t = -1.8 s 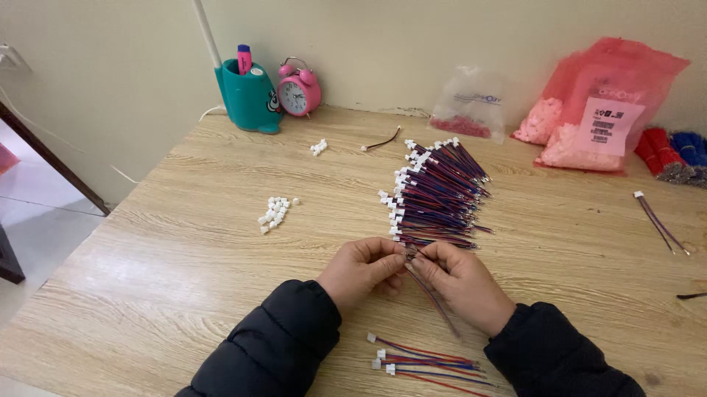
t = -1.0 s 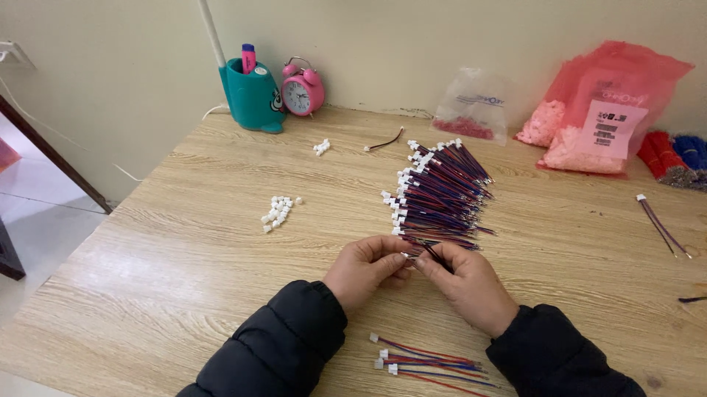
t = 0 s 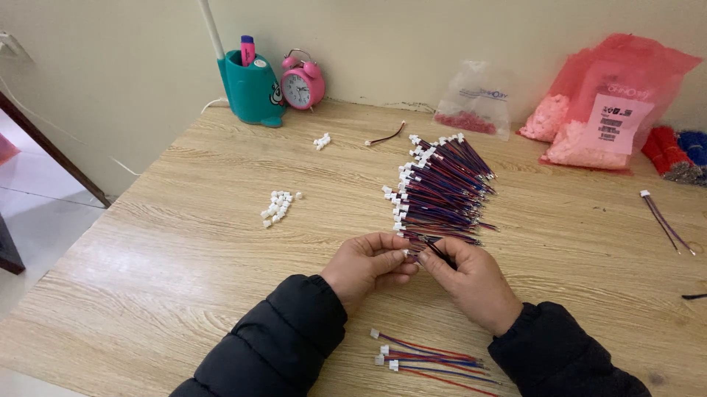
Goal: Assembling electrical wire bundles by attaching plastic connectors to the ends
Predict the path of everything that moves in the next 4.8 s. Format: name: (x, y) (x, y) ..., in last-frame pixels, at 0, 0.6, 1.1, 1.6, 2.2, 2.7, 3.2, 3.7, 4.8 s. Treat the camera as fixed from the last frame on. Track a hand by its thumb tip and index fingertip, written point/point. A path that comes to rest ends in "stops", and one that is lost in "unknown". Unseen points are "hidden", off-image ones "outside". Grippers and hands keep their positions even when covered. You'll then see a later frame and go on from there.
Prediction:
red and blue cable with white connector: (422, 347) (422, 347) (422, 347) (422, 347) (422, 347) (422, 347) (422, 347) (430, 349) (417, 258)
small bunch of black wires: (440, 254) (437, 257) (436, 258) (438, 259) (439, 259) (436, 257) (465, 221) (435, 246) (443, 256)
left hand: (404, 255)/(406, 248) (404, 258)/(409, 250) (404, 257)/(408, 252) (408, 257)/(412, 253) (410, 257)/(412, 251) (410, 257)/(413, 252) (394, 252)/(395, 228) (385, 344)/(390, 335) (400, 254)/(408, 249)
right hand: (423, 256)/(420, 263) (421, 258)/(427, 264) (421, 260)/(424, 264) (418, 260)/(418, 261) (423, 256)/(422, 256) (419, 256)/(417, 259) (457, 219)/(454, 217) (428, 254)/(423, 255) (423, 258)/(424, 264)

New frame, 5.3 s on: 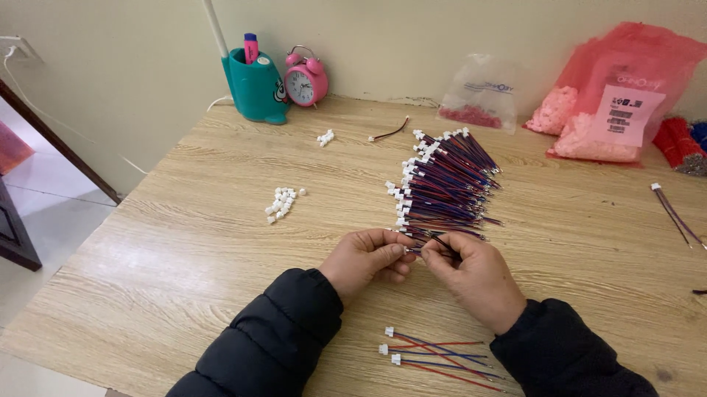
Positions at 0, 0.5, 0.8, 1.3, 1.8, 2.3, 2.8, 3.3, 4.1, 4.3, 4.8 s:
red and blue cable with white connector: (436, 347) (436, 347) (436, 347) (436, 347) (436, 347) (436, 347) (436, 347) (436, 347) (439, 351) (442, 350) (436, 278)
small bunch of black wires: (446, 247) (445, 249) (442, 248) (443, 249) (448, 242) (441, 247) (438, 247) (438, 251) (430, 251) (418, 261) (426, 256)
left hand: (402, 249)/(411, 245) (405, 251)/(413, 245) (403, 247)/(412, 244) (402, 248)/(407, 246) (402, 249)/(407, 246) (405, 250)/(408, 248) (406, 250)/(409, 247) (409, 253)/(415, 251) (396, 346)/(402, 324) (391, 325)/(401, 327) (408, 258)/(409, 254)
right hand: (426, 254)/(425, 256) (429, 255)/(431, 258) (426, 255)/(427, 257) (426, 256)/(426, 258) (432, 248)/(432, 249) (432, 257)/(431, 260) (427, 256)/(432, 262) (423, 256)/(427, 260) (421, 256)/(421, 251) (416, 266)/(418, 267) (418, 260)/(416, 267)

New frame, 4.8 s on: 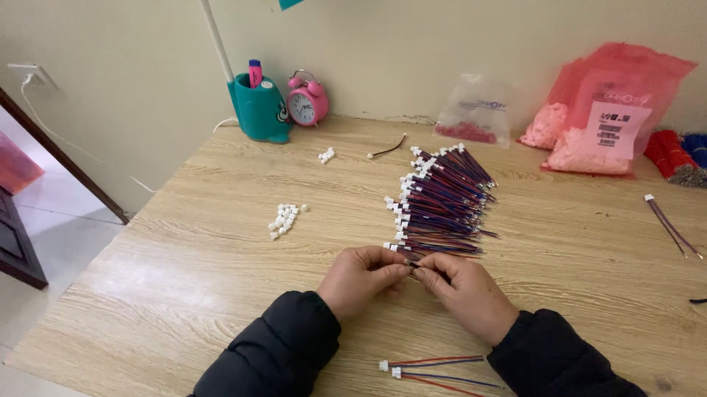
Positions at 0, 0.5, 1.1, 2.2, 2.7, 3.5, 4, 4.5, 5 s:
red and blue cable with white connector: (433, 289) (432, 307) (430, 298) (423, 282) (415, 271) (418, 271) (423, 285) (423, 285) hidden
red and blue cable with white connector: (433, 362) (433, 362) (433, 362) (433, 362) (433, 362) (433, 362) (433, 362) (434, 367) (421, 282)
small bunch of black wires: (423, 268) (417, 270) (425, 260) (434, 259) (435, 263) (432, 270) (449, 242) (425, 268) (424, 270)
left hand: (406, 270)/(406, 266) (405, 270)/(405, 269) (405, 267)/(407, 265) (399, 264)/(407, 259) (399, 268)/(403, 259) (405, 270)/(409, 264) (391, 288)/(396, 262) (390, 350)/(389, 347) (401, 267)/(407, 267)
right hand: (415, 272)/(413, 279) (414, 276)/(418, 291) (417, 265)/(413, 269) (421, 263)/(422, 273) (418, 270)/(416, 270) (418, 272)/(416, 278) (441, 244)/(434, 238) (417, 270)/(418, 273) (418, 272)/(415, 275)

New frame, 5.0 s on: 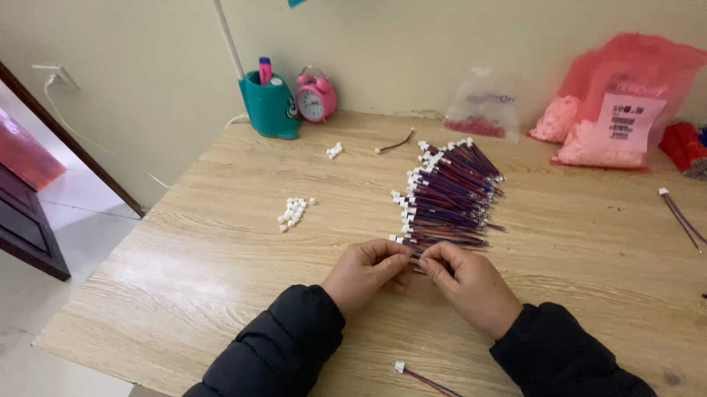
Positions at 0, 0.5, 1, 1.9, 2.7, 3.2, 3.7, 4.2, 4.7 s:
red and blue cable with white connector: (436, 385) (436, 385) (436, 385) (436, 385) (436, 385) (436, 385) (436, 385) (436, 385) (448, 335)
small bunch of black wires: (429, 261) (425, 263) (430, 259) (439, 255) (437, 257) (437, 259) (433, 261) (452, 231) (441, 246)
left hand: (406, 258)/(412, 258) (408, 259)/(409, 261) (410, 260)/(409, 262) (402, 259)/(408, 253) (400, 259)/(407, 252) (405, 261)/(409, 256) (408, 264)/(413, 258) (415, 338)/(416, 314) (397, 308)/(399, 311)
right hand: (423, 263)/(420, 266) (420, 264)/(420, 276) (417, 264)/(417, 264) (426, 264)/(423, 262) (425, 262)/(426, 267) (430, 270)/(431, 275) (421, 267)/(423, 270) (447, 238)/(439, 226) (432, 252)/(430, 243)

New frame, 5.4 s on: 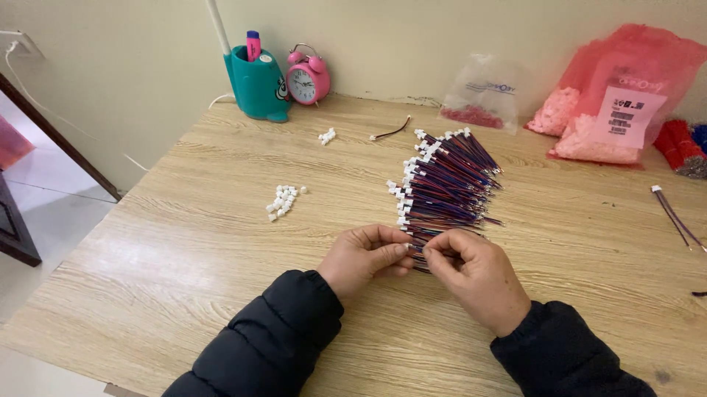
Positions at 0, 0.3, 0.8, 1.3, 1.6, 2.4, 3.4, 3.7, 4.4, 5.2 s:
red and blue cable with white connector: (421, 255) (421, 252) (419, 252) (420, 253) (421, 254) (418, 254) (420, 256) (420, 256) (421, 257) (417, 233)
left hand: (403, 250)/(406, 241) (403, 250)/(406, 243) (403, 252)/(406, 244) (404, 253)/(404, 244) (405, 255)/(406, 246) (404, 254)/(404, 246) (407, 256)/(408, 247) (408, 255)/(410, 247) (410, 256)/(414, 251) (385, 236)/(396, 221)
right hand: (429, 254)/(426, 257) (430, 253)/(426, 257) (432, 254)/(430, 262) (432, 254)/(432, 263) (430, 251)/(432, 262) (430, 257)/(433, 267) (432, 259)/(437, 271) (428, 258)/(431, 269) (424, 254)/(429, 264) (419, 272)/(429, 229)

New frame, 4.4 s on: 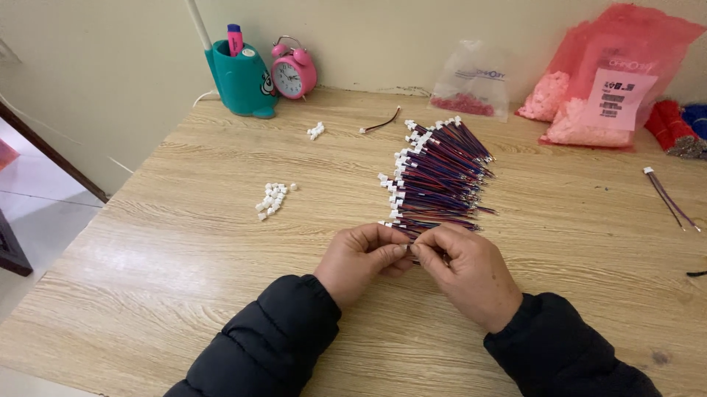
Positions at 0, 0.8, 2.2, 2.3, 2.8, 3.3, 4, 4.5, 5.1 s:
red and blue cable with white connector: (414, 250) (409, 226) hidden hidden hidden hidden hidden hidden hidden
large pile of wired connector cables: (436, 184) (436, 184) (434, 180) (430, 186) (441, 205) (447, 212) (430, 223) stops
left hand: (403, 249)/(407, 244) (377, 231)/(387, 214) (428, 251)/(400, 185) (435, 256)/(403, 190) (390, 150)/(366, 132) (404, 178)/(390, 149) (414, 289)/(423, 250) (405, 299)/(394, 219) (419, 312)/(423, 281)
right hand: (417, 247)/(421, 257) (413, 265)/(421, 221) (429, 183)/(432, 158) (426, 194)/(426, 168) (455, 235)/(461, 181) (474, 219)/(476, 182) (449, 236)/(452, 207) (467, 226)/(468, 196) (461, 228)/(455, 203)

